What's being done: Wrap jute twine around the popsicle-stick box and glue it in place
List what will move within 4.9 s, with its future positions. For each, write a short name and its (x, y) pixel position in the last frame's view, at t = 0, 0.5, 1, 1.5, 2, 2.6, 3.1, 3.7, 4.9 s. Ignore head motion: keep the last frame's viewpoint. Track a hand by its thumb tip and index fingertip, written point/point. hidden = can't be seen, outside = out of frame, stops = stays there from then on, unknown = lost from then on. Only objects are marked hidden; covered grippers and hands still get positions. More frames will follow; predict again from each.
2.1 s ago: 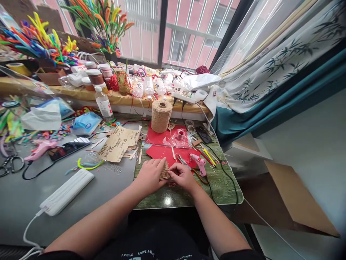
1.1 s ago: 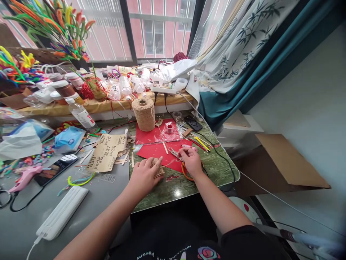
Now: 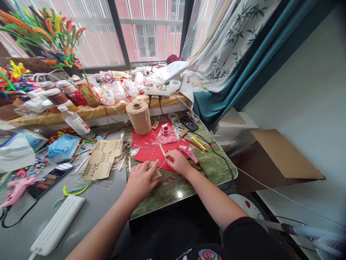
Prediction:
twine-wrapped popsicle-stick box: (155, 174) (155, 174) (154, 175) (153, 173) (153, 175) (154, 173) (153, 172) (147, 170) (144, 179)
left hand: (158, 178)/(158, 162) (158, 177)/(157, 161) (157, 179)/(156, 162) (155, 180)/(155, 162) (156, 180)/(156, 162) (158, 180)/(157, 164) (160, 179)/(153, 161) (154, 178)/(145, 160) (147, 189)/(144, 171)
right hand: (167, 159)/(164, 159) (179, 140)/(174, 141) (153, 131)/(151, 130) (176, 123)/(176, 125) (172, 110)/(171, 102) (158, 170)/(153, 162) (160, 171)/(162, 172) (155, 169)/(156, 171) (155, 177)/(159, 181)

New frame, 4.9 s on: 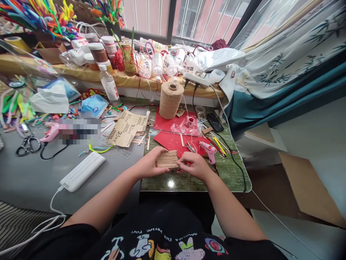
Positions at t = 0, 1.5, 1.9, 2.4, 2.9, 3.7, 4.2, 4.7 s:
twine-wrapped popsicle-stick box: (168, 160) (176, 158) (168, 160) (172, 159) (178, 161) (170, 157) (166, 158) (167, 158)
left hand: (169, 170)/(169, 153) (179, 167)/(174, 149) (170, 170)/(173, 152) (173, 169)/(174, 150) (183, 169)/(184, 149) unknown
right hand: (180, 163)/(182, 167) (184, 160)/(184, 162) (172, 164)/(174, 168) (182, 161)/(184, 163) (182, 159)/(185, 160) (174, 161)/(174, 162) (173, 160)/(174, 162) (179, 160)/(180, 163)

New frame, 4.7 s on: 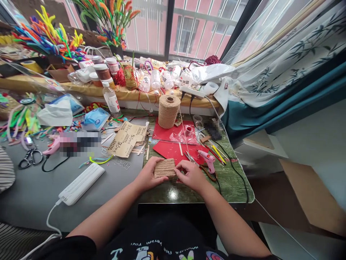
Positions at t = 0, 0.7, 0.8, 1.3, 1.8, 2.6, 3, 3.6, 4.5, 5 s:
twine-wrapped popsicle-stick box: (165, 168) (167, 168) (167, 168) (172, 168) (171, 166) (164, 169) (164, 169) (174, 171) (171, 174) (170, 174)
left hand: (167, 178)/(164, 161) (169, 176)/(165, 162) (169, 176)/(165, 162) (177, 177)/(177, 157) (175, 175)/(170, 156) (163, 180)/(158, 162) (162, 179)/(158, 162) (179, 176)/(180, 158) (176, 179)/(176, 163) (175, 181)/(176, 163)
right hand: (177, 170)/(178, 173) (179, 171)/(179, 172) (179, 170)/(179, 171) (179, 173)/(176, 172) (182, 171)/(180, 172) (176, 171)/(175, 174) (178, 168)/(178, 170) (178, 169)/(177, 170) (189, 169)/(187, 166) (190, 116)/(194, 108)

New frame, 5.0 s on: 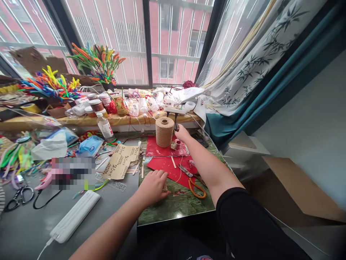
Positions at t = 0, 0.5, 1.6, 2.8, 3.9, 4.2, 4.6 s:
spool of jute twine: (164, 131) (164, 131) (164, 131) (160, 141) (160, 135) stops
right hand: (175, 131)/(178, 125) (173, 138)/(173, 139) (192, 208)/(183, 203) (160, 137)/(159, 130) (157, 156)/(156, 152) (158, 152)/(159, 148) (175, 159)/(173, 161)

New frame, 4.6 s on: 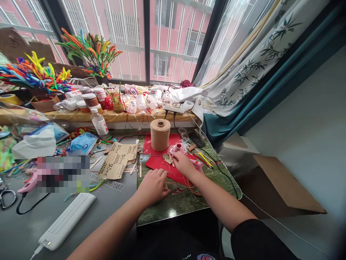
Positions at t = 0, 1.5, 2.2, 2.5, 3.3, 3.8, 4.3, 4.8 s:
spool of jute twine: (160, 134) (160, 134) (159, 142) (148, 135) (158, 136) (158, 136) (158, 136) (166, 141)
right hand: (175, 158)/(173, 159) (201, 185)/(191, 181) (165, 140)/(163, 134) (149, 128)/(151, 124) (165, 144)/(164, 144) (184, 174)/(178, 169) (206, 202)/(200, 196) (176, 141)/(170, 135)

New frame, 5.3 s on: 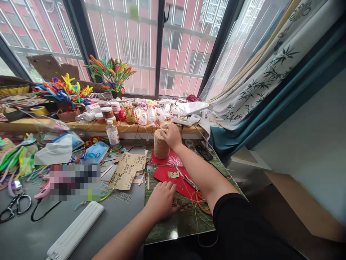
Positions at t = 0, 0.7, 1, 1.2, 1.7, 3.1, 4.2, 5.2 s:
spool of jute twine: (161, 144) (188, 155) (188, 155) (188, 155) (188, 155) (188, 155) (188, 155) (162, 143)
right hand: (163, 134)/(167, 130) (184, 162)/(179, 159) (187, 174)/(181, 168) (199, 185)/(190, 178) (199, 189)/(202, 189) (166, 141)/(167, 145) (209, 210)/(212, 215) (160, 135)/(165, 130)

